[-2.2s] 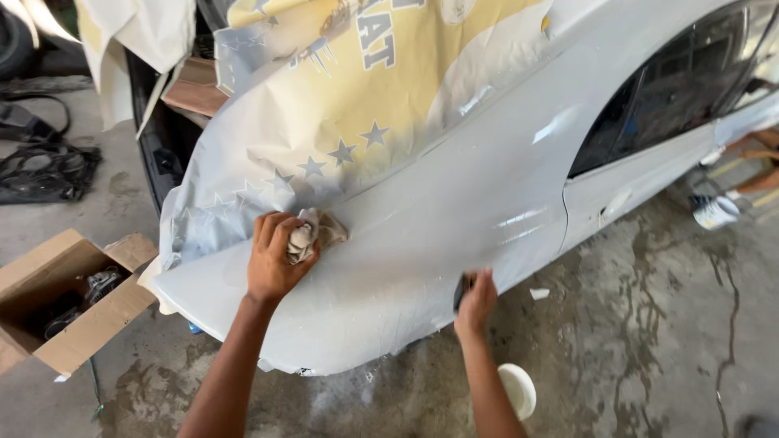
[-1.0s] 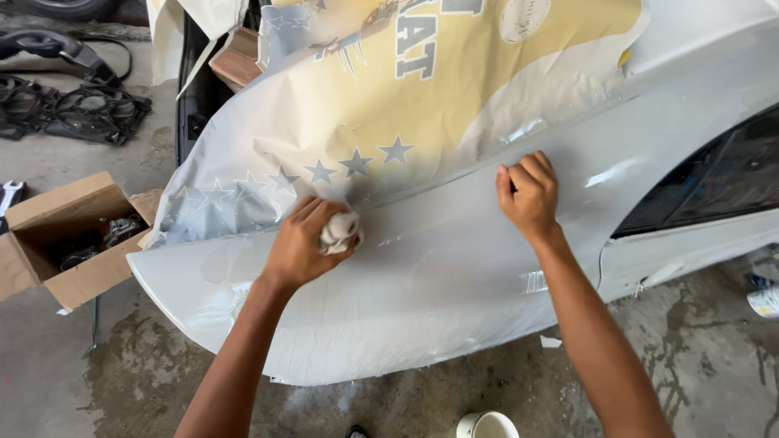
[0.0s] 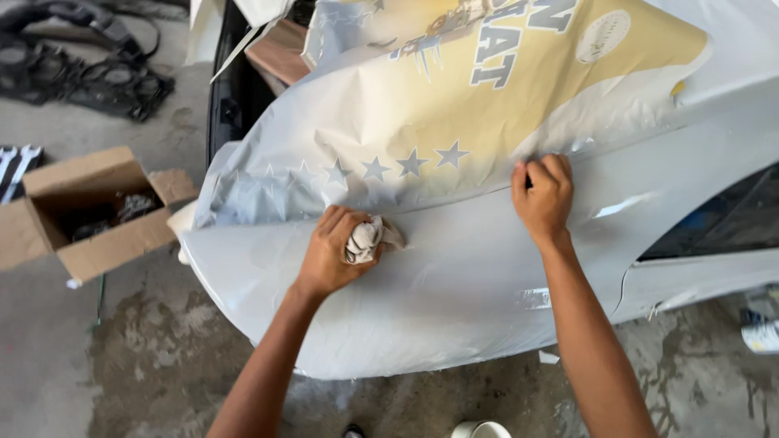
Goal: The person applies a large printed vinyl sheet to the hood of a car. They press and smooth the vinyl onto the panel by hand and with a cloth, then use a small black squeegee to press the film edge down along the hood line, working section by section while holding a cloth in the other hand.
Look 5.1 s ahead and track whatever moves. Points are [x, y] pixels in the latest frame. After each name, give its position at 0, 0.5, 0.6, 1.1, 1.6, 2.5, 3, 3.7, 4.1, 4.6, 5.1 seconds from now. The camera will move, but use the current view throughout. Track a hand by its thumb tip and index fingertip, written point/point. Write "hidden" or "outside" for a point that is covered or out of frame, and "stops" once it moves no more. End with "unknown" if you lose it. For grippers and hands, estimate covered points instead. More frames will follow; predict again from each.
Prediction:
crumpled light grey cloth: [369, 238] [381, 260] [379, 263] [365, 283] [372, 285] [368, 276] [373, 279] [367, 285] [386, 274] [444, 250] [508, 223]
small black squeegee block: [527, 180] [511, 218] [557, 194] [542, 215] [552, 236] [551, 243] [549, 239] [442, 279] [446, 283] [432, 272] [396, 272]
left hand: [377, 247]/[369, 219] [364, 278]/[385, 243] [364, 279]/[383, 245] [354, 298]/[378, 267] [369, 297]/[386, 265] [367, 290]/[380, 258] [371, 295]/[390, 258] [369, 296]/[384, 268] [387, 276]/[408, 257] [525, 219]/[544, 213] [489, 226]/[518, 201]
right hand: [503, 165]/[511, 184] [506, 195]/[508, 214] [546, 175]/[547, 199] [536, 211]/[530, 228] [551, 226]/[542, 242] [548, 238]/[535, 254] [543, 231]/[533, 247] [466, 256]/[460, 272] [468, 265]/[462, 275] [455, 258]/[452, 268] [423, 260]/[433, 247]

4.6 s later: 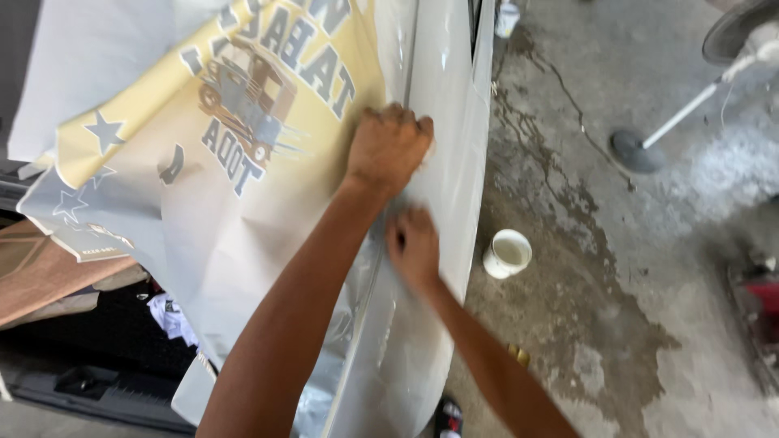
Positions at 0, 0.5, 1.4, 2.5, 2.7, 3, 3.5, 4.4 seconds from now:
crumpled light grey cloth: [416, 228] [424, 164] [347, 251] [359, 245] [363, 249] [367, 253] [363, 252] [356, 249]
small black squeegee block: [399, 240] [387, 272] [415, 214] [384, 287] [384, 293] [381, 297] [424, 153] hidden
left hand: [408, 143]/[412, 126] [415, 179]/[413, 146] [358, 254]/[356, 245] [362, 242]/[358, 229] [365, 249]/[363, 236] [367, 243]/[366, 232] [366, 242]/[361, 232] [365, 244]/[349, 238]
right hand: [397, 214]/[404, 221] [387, 243]/[380, 229] [403, 200]/[414, 210] [382, 254]/[385, 260] [391, 272]/[395, 278] [391, 292]/[395, 293] [408, 149]/[424, 161] [419, 199]/[430, 208]

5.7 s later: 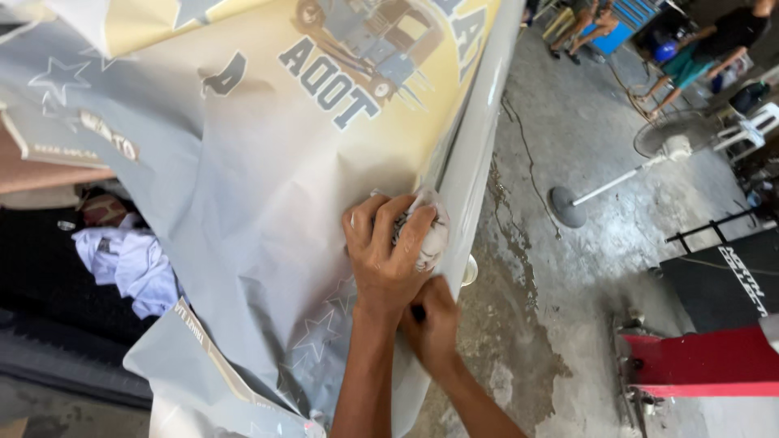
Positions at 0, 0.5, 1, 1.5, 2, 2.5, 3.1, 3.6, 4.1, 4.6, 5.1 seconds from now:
crumpled light grey cloth: [425, 231] [424, 230] [436, 240] [424, 241] [419, 240] [418, 246] [419, 275] [417, 263] [406, 257] [303, 398] outside
small black squeegee block: [417, 313] [432, 277] [424, 295] [415, 315] [406, 337] [399, 350] [430, 281] [417, 284] [429, 237] [426, 248] [403, 283]
left hand: [432, 225]/[427, 208] [429, 222]/[427, 208] [438, 233]/[438, 216] [432, 233]/[428, 223] [423, 225]/[423, 215] [418, 231]/[421, 220] [429, 276]/[430, 248] [425, 264]/[422, 240] [416, 261]/[404, 237] [322, 396]/[299, 371] [332, 430]/[312, 413]
right hand: [414, 272]/[422, 261] [434, 224]/[440, 222] [424, 216]/[438, 220] [402, 247]/[417, 258] [397, 304]/[407, 313] [393, 310]/[409, 326] [425, 269]/[431, 285] [409, 278]/[420, 286] [405, 245]/[425, 253] [413, 238]/[422, 258] [390, 269]/[403, 290]

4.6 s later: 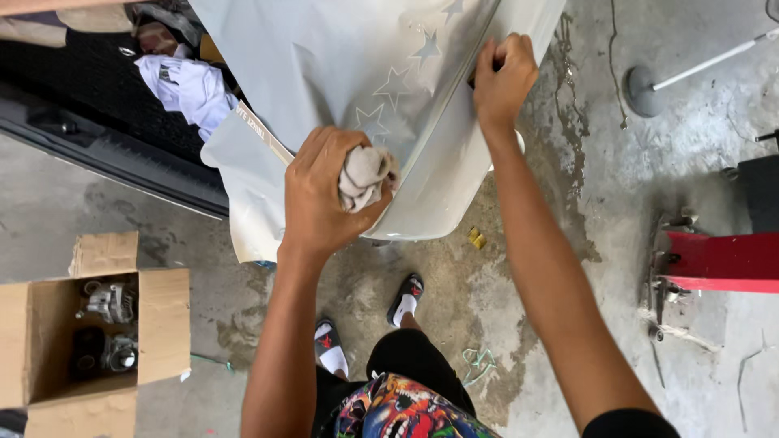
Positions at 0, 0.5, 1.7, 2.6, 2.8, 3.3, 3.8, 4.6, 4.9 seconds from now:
crumpled light grey cloth: [365, 176] [370, 206] [410, 197] [411, 187] [375, 197] [368, 202] [479, 116] [305, 217] [299, 236]
small black squeegee block: [492, 66] [463, 100] hidden hidden [424, 147] [378, 214] [372, 207] [434, 135] [458, 101]
left hand: [382, 181]/[362, 148] [391, 205]/[376, 177] [418, 207]/[405, 179] [426, 193]/[412, 162] [410, 191]/[396, 161] [397, 213]/[380, 179] [471, 132]/[466, 103] [329, 214]/[311, 184] [311, 235]/[290, 207]
right hand: [479, 53]/[486, 78] [451, 84]/[462, 108] [412, 154]/[424, 163] [385, 168]/[395, 160] [413, 131]/[424, 150] [384, 173]/[392, 182] [374, 181]/[387, 185] [426, 116]/[435, 138] [437, 88]/[446, 112]

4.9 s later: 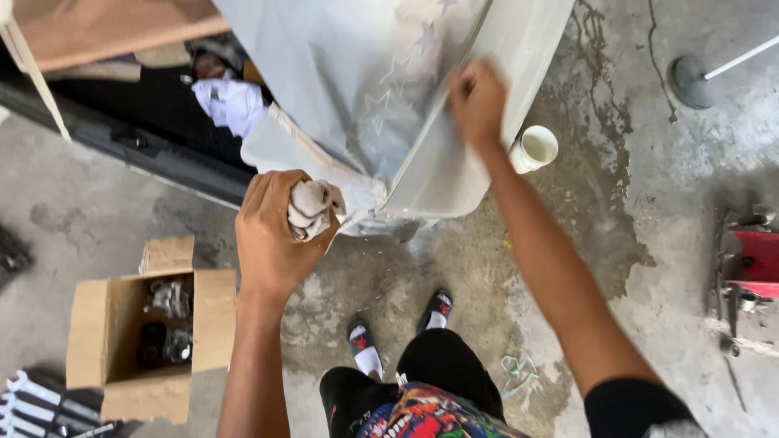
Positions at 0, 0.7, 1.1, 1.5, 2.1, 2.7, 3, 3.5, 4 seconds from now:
crumpled light grey cloth: [314, 208] [313, 220] [310, 238] [317, 249] [360, 223] [372, 222] [383, 223] [378, 214] [367, 212]
small black squeegee block: [464, 89] [410, 192] [450, 128] [481, 103] [428, 204] [468, 134] [434, 193] [428, 208] [408, 214]
left hand: [326, 208]/[304, 180] [329, 226]/[303, 199] [329, 235]/[306, 211] [336, 246]/[314, 222] [372, 229]/[349, 206] [389, 216]/[367, 199] [401, 219]/[382, 205] [387, 211]/[371, 200] [378, 211]/[367, 198]
right hand: [443, 78]/[453, 100] [403, 160]/[420, 175] [436, 106]/[449, 125] [465, 92]/[474, 114] [426, 156]/[442, 174] [451, 116]/[465, 135] [426, 161]/[444, 179] [421, 177]/[437, 192] [400, 188]/[416, 202]

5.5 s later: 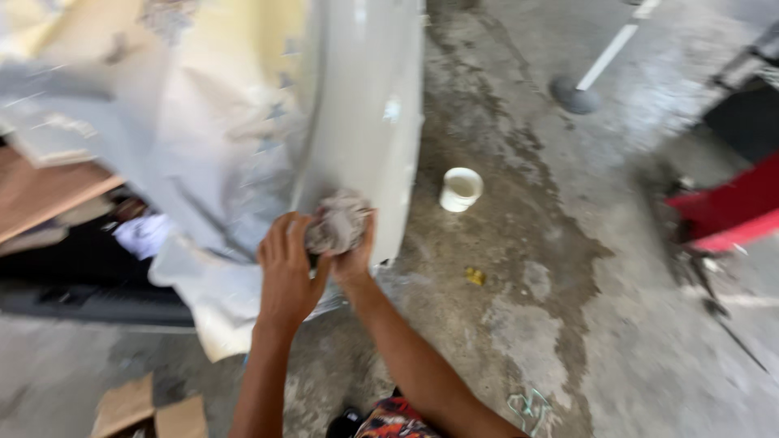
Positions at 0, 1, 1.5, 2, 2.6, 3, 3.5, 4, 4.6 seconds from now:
crumpled light grey cloth: [340, 223] [379, 233] [392, 228] [396, 234] [364, 221] [355, 179] [354, 183] [358, 182] [362, 174]
small black squeegee block: [312, 253] [299, 265] [317, 220] [315, 233] [298, 290] [292, 293] [286, 286] [298, 281] [317, 201]
left hand: [328, 258]/[305, 218] [326, 279]/[317, 254] [345, 251]/[337, 232] [332, 272]/[328, 250] [303, 296]/[299, 258] [305, 300]/[291, 257] [303, 284]/[291, 252] [313, 279]/[295, 248] [329, 213]/[317, 184]
right hand: [379, 211]/[338, 198] [413, 232]/[385, 214] [415, 231]/[395, 209] [418, 236]/[403, 216] [372, 217]/[375, 194] [355, 147]/[352, 143] [362, 148]/[355, 150] [368, 148]/[358, 147] [383, 139]/[364, 137]

